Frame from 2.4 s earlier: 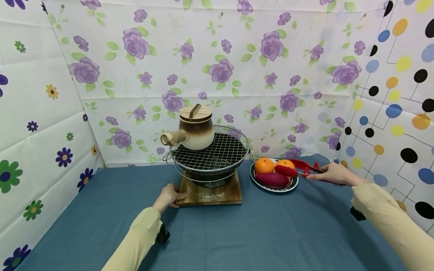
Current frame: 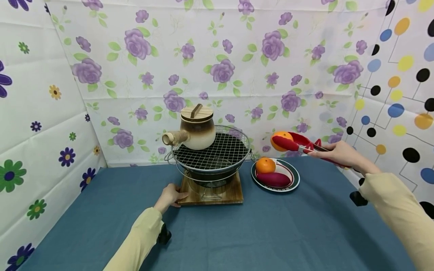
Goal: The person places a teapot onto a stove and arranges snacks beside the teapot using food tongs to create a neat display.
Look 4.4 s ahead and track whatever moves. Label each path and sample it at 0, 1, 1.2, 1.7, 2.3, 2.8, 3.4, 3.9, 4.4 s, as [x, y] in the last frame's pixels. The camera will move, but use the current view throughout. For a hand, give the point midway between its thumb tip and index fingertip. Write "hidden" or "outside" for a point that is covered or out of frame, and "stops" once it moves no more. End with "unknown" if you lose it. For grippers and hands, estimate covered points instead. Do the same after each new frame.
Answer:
red food tongs: [311, 148] [297, 134] [293, 132] [281, 130] [268, 128] [260, 127] [254, 127] [252, 129] [250, 130]
orange: [282, 142] [267, 129] [263, 128] [252, 126] [240, 126] [234, 126] [229, 127] [227, 128] [226, 129]
right hand: [312, 156] [296, 140] [294, 138] [281, 137] [271, 136] [264, 136] [255, 135] [254, 137] [251, 138]

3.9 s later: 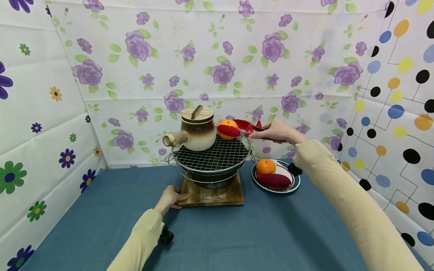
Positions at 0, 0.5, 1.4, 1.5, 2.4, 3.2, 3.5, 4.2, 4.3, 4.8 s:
red food tongs: [252, 130] [251, 131] [254, 128] [256, 126] [270, 125] [285, 130] [289, 134] [300, 143] [300, 143] [299, 153]
right hand: [254, 138] [252, 139] [259, 134] [260, 133] [272, 134] [287, 139] [289, 143] [299, 152] [300, 154] [303, 159]

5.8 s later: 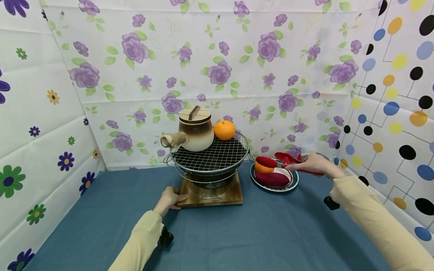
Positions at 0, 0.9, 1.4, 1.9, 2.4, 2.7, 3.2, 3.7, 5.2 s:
red food tongs: [290, 164] [287, 167] [285, 168] [284, 169] [283, 169] [283, 169] [283, 169] [286, 165] [299, 151]
orange: [264, 167] [264, 167] [264, 167] [264, 167] [265, 166] [265, 166] [265, 166] [266, 161] [272, 145]
right hand: [294, 166] [290, 170] [288, 171] [287, 171] [286, 172] [286, 173] [286, 173] [288, 170] [302, 158]

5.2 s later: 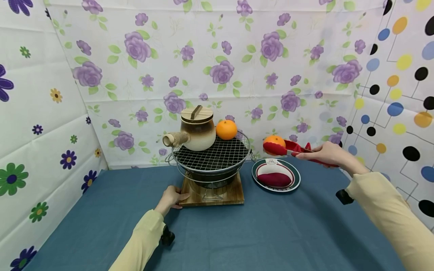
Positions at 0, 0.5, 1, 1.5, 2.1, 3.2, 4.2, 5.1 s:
red food tongs: [301, 151] [302, 146] [300, 143] [296, 141] [285, 139] [272, 141] [270, 142] [274, 139]
orange: [274, 145] [273, 140] [269, 136] [265, 134] [254, 133] [242, 139] stops
right hand: [305, 158] [306, 155] [300, 152] [296, 150] [284, 145] [271, 147] [270, 151] [275, 149]

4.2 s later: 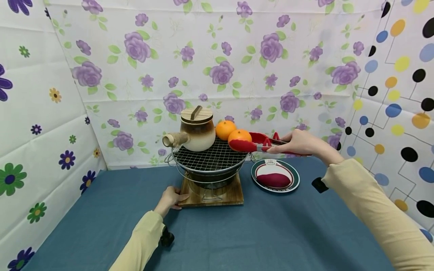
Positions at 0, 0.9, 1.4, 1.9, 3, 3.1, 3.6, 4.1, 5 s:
red food tongs: [270, 143] [273, 140] [281, 135] [291, 132] [309, 140] [310, 141] [310, 154] [307, 165] [305, 178]
right hand: [269, 152] [274, 149] [279, 143] [295, 142] [311, 149] [311, 151] [310, 161] [305, 168] [303, 182]

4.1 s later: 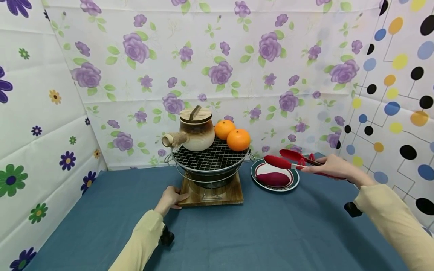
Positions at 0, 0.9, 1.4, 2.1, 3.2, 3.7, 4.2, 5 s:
red food tongs: [306, 164] [304, 177] [304, 180] [303, 183] [305, 175] [307, 168] [313, 157] [314, 143]
purple sweet potato: [273, 179] [273, 179] [273, 179] [273, 179] [275, 168] [278, 160] [283, 148] [283, 133]
right hand: [305, 167] [302, 181] [302, 181] [302, 183] [303, 176] [305, 170] [309, 162] [312, 151]

